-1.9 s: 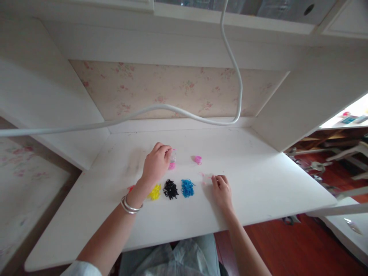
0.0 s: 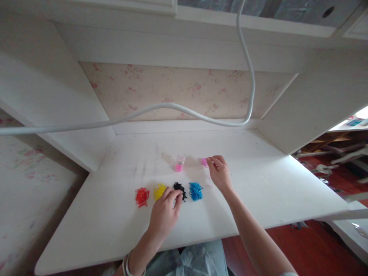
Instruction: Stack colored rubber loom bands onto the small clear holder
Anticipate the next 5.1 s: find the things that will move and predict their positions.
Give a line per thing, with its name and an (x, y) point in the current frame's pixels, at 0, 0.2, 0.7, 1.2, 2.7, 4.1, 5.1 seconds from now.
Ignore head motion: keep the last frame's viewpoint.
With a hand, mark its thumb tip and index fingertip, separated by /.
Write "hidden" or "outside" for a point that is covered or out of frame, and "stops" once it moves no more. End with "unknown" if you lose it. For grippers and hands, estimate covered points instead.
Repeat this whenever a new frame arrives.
left hand: (180, 195)/(182, 192) (180, 171)/(171, 160) (184, 163)/(181, 157) (184, 166)/(181, 161) (211, 175)/(211, 175) (169, 207)/(172, 205) (180, 153)/(182, 153)
right hand: (209, 159)/(205, 161) (221, 173)/(218, 175) (220, 181)/(217, 180) (220, 183)/(217, 182) (224, 181)/(219, 181) (185, 157)/(183, 157) (204, 188)/(200, 187)

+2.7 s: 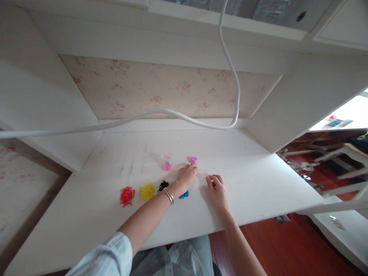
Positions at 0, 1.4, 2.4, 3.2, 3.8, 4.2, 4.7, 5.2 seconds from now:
yellow loom band: hidden hidden hidden hidden hidden (145, 197) (155, 186) (142, 197)
left hand: (197, 173)/(198, 173) (151, 205)/(154, 203) (165, 151)/(167, 151) (151, 176)/(154, 175) (140, 206)/(141, 201) (138, 204)/(142, 199) (135, 205)/(141, 201) (137, 201)/(143, 198)
right hand: (209, 178)/(205, 179) (170, 155)/(168, 155) (190, 186)/(186, 185) (191, 184)/(188, 184) (148, 203)/(148, 200) (147, 199)/(147, 198) (157, 187)/(156, 186) (144, 198)/(144, 197)

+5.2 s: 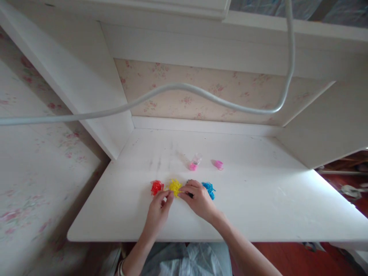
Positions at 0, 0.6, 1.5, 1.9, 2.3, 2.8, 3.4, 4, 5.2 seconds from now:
yellow loom band: (176, 192) (179, 192) (201, 154) hidden hidden hidden hidden hidden hidden
yellow loom band: hidden hidden hidden hidden hidden (172, 184) (189, 165) (201, 155) hidden
yellow loom band: hidden hidden hidden hidden hidden hidden hidden (186, 196) (201, 155)
left hand: (172, 195)/(174, 193) (175, 196)/(176, 194) (164, 193)/(164, 189) (166, 194)/(166, 190) (165, 193)/(166, 192) (170, 184)/(171, 185) (188, 163)/(188, 163) (198, 154)/(201, 152) (168, 198)/(169, 195)
right hand: (180, 193)/(178, 192) (189, 190)/(183, 190) (205, 155)/(201, 153) (195, 189)/(190, 189) (186, 203)/(182, 204) (184, 200)/(182, 201) (187, 200)/(184, 202) (191, 198)/(185, 197) (204, 154)/(202, 155)

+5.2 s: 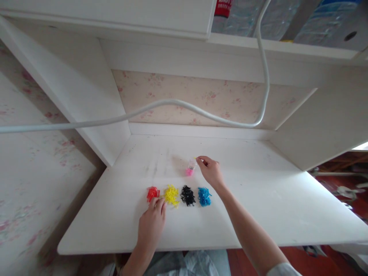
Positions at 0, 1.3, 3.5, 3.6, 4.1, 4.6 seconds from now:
yellow loom band: hidden (175, 205) (197, 164) (197, 161) hidden hidden
left hand: (164, 204)/(165, 201) (163, 196)/(163, 196) (163, 206)/(163, 202) (163, 207)/(163, 204) (161, 206)/(162, 203) (169, 186)/(170, 186)
right hand: (198, 159)/(196, 160) (179, 208)/(177, 206) (203, 165)/(200, 166) (201, 160)/(198, 161) (195, 160)/(194, 160) (191, 193)/(187, 196)

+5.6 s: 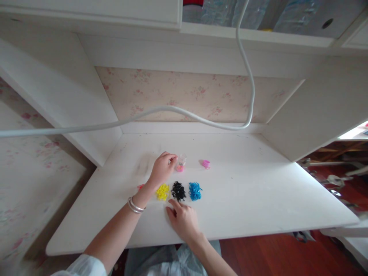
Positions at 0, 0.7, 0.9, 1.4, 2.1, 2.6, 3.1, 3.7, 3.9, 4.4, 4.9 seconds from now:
yellow loom band: hidden hidden (168, 195) (174, 182) hidden hidden hidden hidden hidden hidden hidden
left hand: (176, 158)/(179, 158) (157, 203)/(157, 199) (156, 202)/(158, 199) (156, 202)/(157, 200) (157, 201)/(157, 200) (156, 200)/(157, 198) (158, 196)/(159, 193) (164, 193)/(166, 192) (166, 193)/(168, 192) (166, 186)/(169, 186) (179, 154)/(181, 153)
right hand: (171, 208)/(168, 203) (171, 199)/(170, 202) (171, 199)/(170, 202) (179, 181)/(177, 183) (184, 155)/(184, 157) (173, 196)/(170, 198) (169, 200)/(166, 198) (171, 197)/(166, 194) (171, 197)/(166, 194) (172, 198)/(168, 198) (170, 201)/(167, 203)

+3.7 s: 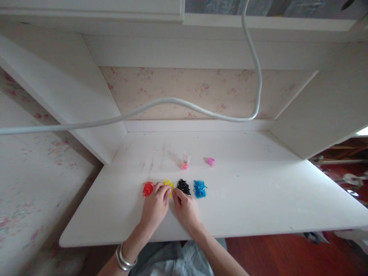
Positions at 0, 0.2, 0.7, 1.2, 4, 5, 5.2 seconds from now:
left hand: (169, 190)/(171, 189) (170, 190)/(172, 189) (171, 183)/(173, 183) (183, 151)/(185, 150) (122, 244)/(133, 264) (158, 199)/(160, 198) (158, 197)/(159, 196)
right hand: (176, 194)/(171, 192) (176, 194)/(171, 191) (176, 195)/(173, 195) (175, 198)/(172, 201) (186, 185)/(185, 184) (189, 153)/(189, 154) (186, 163)/(185, 163)

